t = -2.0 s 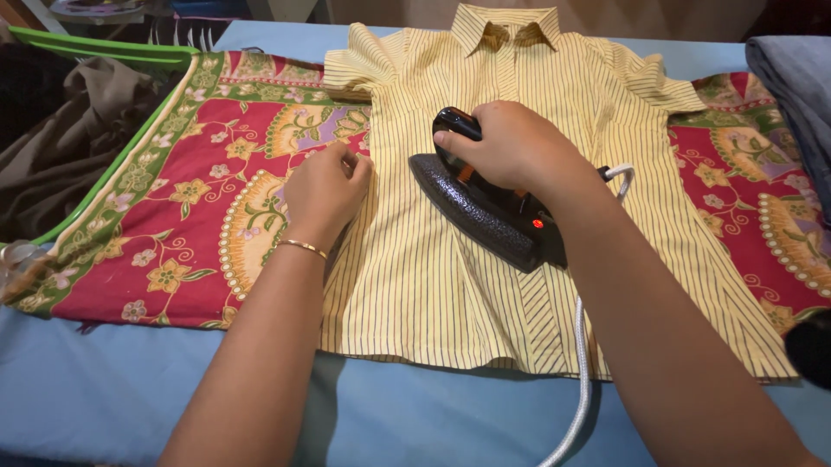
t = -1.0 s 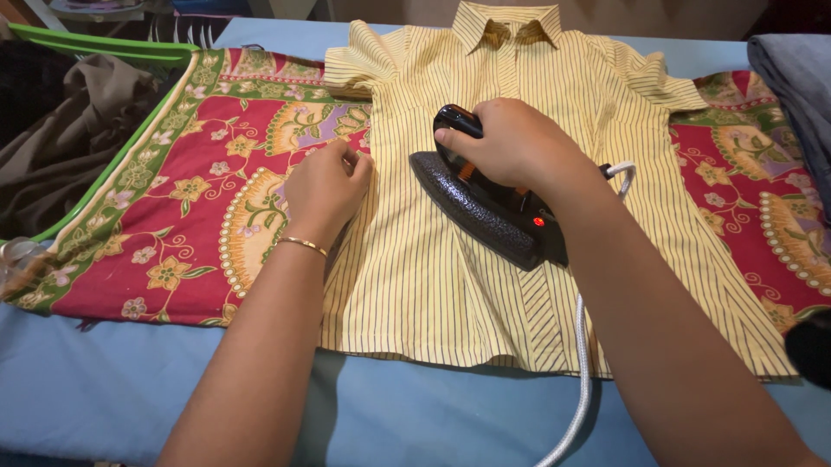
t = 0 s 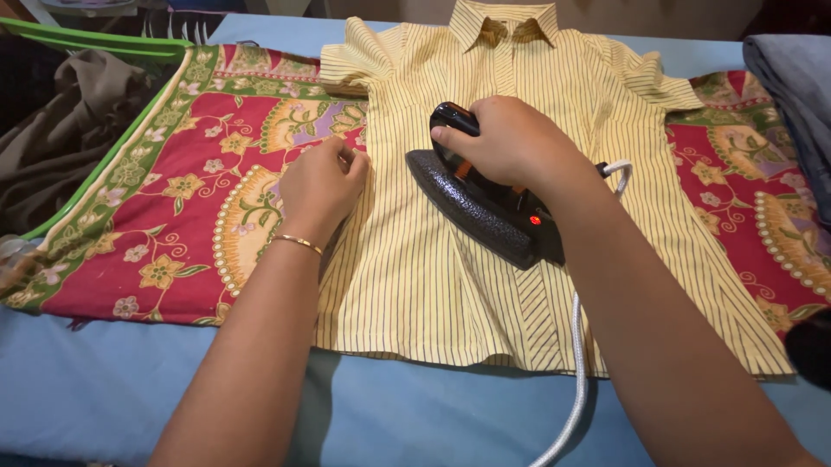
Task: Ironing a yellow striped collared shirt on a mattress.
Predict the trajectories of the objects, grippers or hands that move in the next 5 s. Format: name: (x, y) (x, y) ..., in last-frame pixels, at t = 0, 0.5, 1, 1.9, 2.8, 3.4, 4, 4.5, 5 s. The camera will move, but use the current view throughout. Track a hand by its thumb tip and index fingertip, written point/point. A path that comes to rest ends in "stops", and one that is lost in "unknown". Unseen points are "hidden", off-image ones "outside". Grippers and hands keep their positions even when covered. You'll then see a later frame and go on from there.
black clothes iron with white cord: (488, 202) (488, 204) (488, 203) (487, 202) (486, 202) (487, 203) (490, 200) (562, 133) (469, 211)
left hand: (361, 157)/(350, 167) (363, 156)/(350, 166) (365, 155)/(351, 166) (370, 162)/(353, 169) (370, 164)/(354, 170) (370, 164)/(354, 171) (369, 165)/(353, 169) (373, 166)/(356, 171) (347, 211)/(324, 235)
right hand: (436, 133)/(470, 149) (436, 134)/(473, 150) (435, 134)/(468, 146) (433, 134)/(468, 146) (433, 129)/(467, 148) (433, 128)/(467, 148) (442, 116)/(479, 135) (565, 48)/(570, 73) (411, 133)/(448, 155)

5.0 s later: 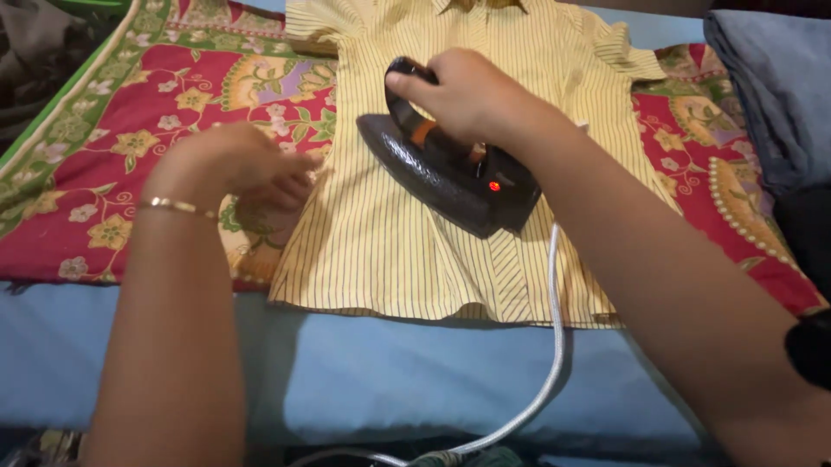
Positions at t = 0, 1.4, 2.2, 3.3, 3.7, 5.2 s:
black clothes iron with white cord: (449, 166) (450, 194) (451, 201) (575, 133) (580, 100) (380, 143)
left hand: (320, 165)/(295, 191) (293, 242)/(276, 259) (435, 97)/(459, 75) (427, 76)/(475, 42) (374, 179)/(388, 140) (287, 242)/(271, 249)
right hand: (390, 77)/(428, 106) (377, 145)/(411, 149) (386, 164)/(416, 152) (607, 23)/(609, 44) outside/(640, 6) (352, 37)/(361, 66)

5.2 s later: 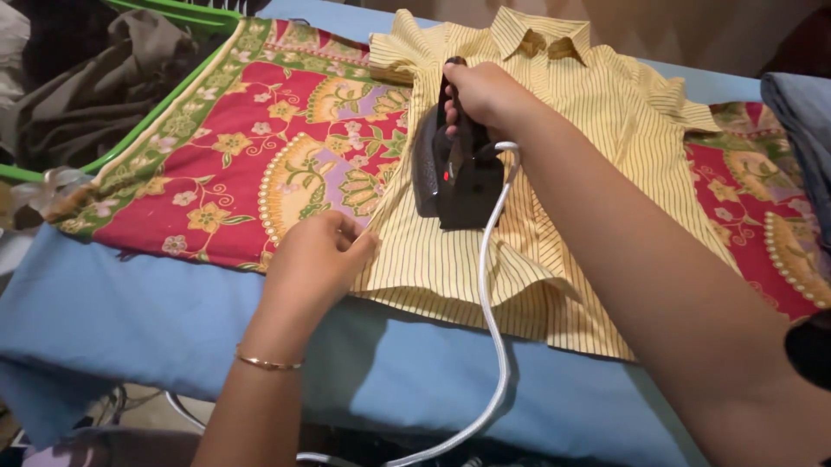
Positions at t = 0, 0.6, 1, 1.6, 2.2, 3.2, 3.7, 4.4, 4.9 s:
black clothes iron with white cord: (454, 162) (454, 167) (447, 171) (452, 139) (454, 140) (439, 220) (433, 218) (437, 229) (443, 227)
left hand: (373, 238)/(354, 244) (372, 235)/(359, 255) (373, 237)/(354, 260) (371, 237)/(355, 259) (371, 241)/(352, 263) (357, 269)/(352, 270) (358, 276)/(355, 281) (368, 259)/(355, 277) (366, 258)/(359, 267)
right hand: (445, 67)/(449, 93) (450, 67)/(451, 97) (440, 75)/(442, 103) (450, 42)/(450, 69) (447, 43)/(449, 73) (451, 111)/(444, 140) (442, 109)/(437, 140) (434, 118)/(430, 150) (436, 114)/(431, 150)

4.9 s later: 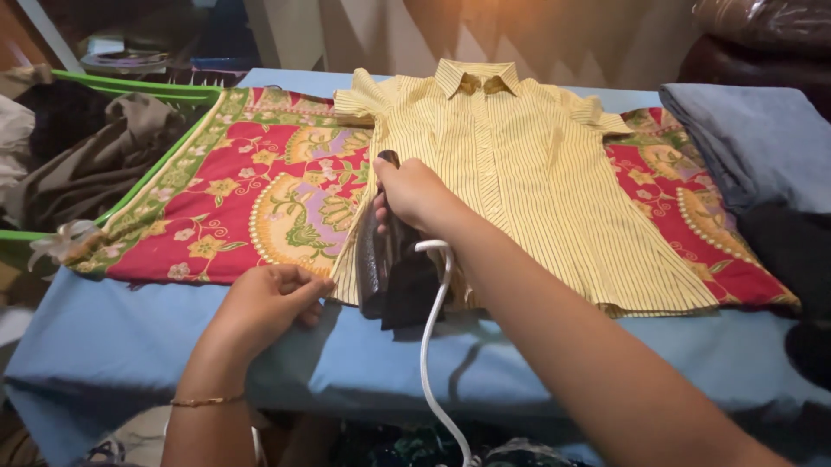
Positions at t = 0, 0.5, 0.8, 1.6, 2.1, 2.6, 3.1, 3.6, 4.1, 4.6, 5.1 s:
black clothes iron with white cord: (395, 253) (394, 264) (396, 252) (380, 255) (382, 249) (392, 232) (428, 208) (441, 272) (445, 274) (449, 273) (453, 273)
left hand: (326, 286)/(322, 295) (320, 292)/(316, 305) (319, 297)/(312, 317) (322, 298)/(315, 320) (319, 300)/(309, 323) (319, 302)/(305, 327) (319, 304)/(306, 329) (315, 304)/(306, 328) (363, 230)/(356, 226) (404, 189)/(400, 166) (394, 202)/(395, 178)
right hand: (377, 158)/(377, 188) (374, 171)/(377, 202) (381, 159)/(383, 190) (373, 165)/(371, 196) (371, 164)/(370, 195) (382, 149)/(383, 176) (414, 130)/(419, 151) (426, 184)/(428, 210) (431, 185)/(430, 212) (433, 186)/(430, 212) (438, 186)/(435, 214)

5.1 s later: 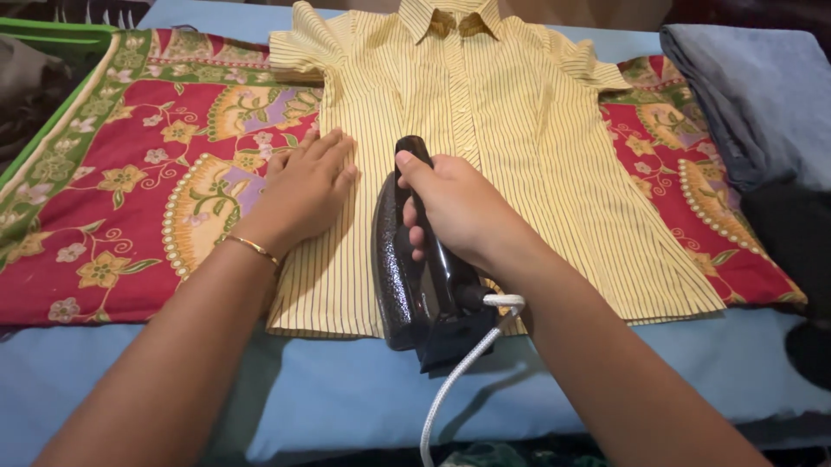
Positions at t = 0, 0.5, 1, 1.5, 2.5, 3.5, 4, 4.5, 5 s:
left hand: (350, 172)/(347, 140) (348, 173)/(346, 140) (346, 176)/(345, 141) (311, 165)/(325, 138) stops

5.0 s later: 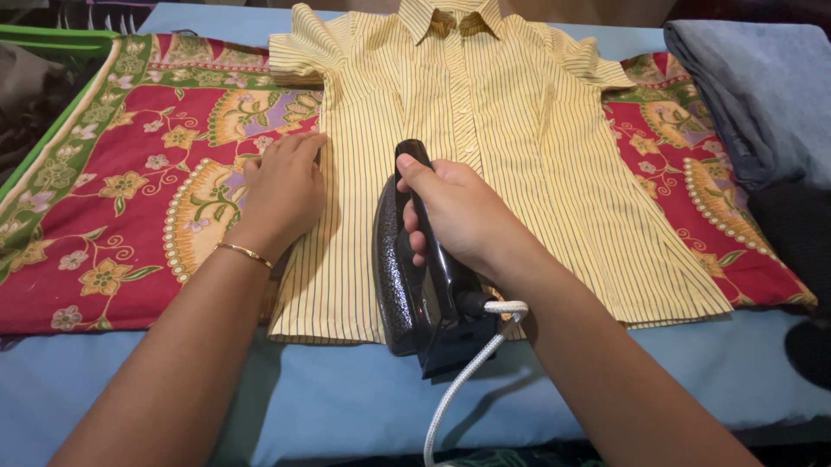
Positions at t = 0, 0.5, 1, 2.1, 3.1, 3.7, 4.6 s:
black clothes iron with white cord: (428, 269) (428, 269) (429, 269) (432, 268) (433, 267) (431, 268) (550, 179)
left hand: (313, 170)/(322, 138) (313, 169)/(323, 138) (313, 169)/(323, 136) (315, 168)/(324, 135) (317, 168)/(325, 134) (316, 168)/(325, 137) (381, 205)/(381, 191)
right hand: (403, 160)/(402, 194) (404, 159)/(402, 194) (405, 158)/(404, 193) (408, 157)/(406, 193) (410, 157)/(408, 193) (409, 159)/(405, 193) (627, 69)/(602, 96)

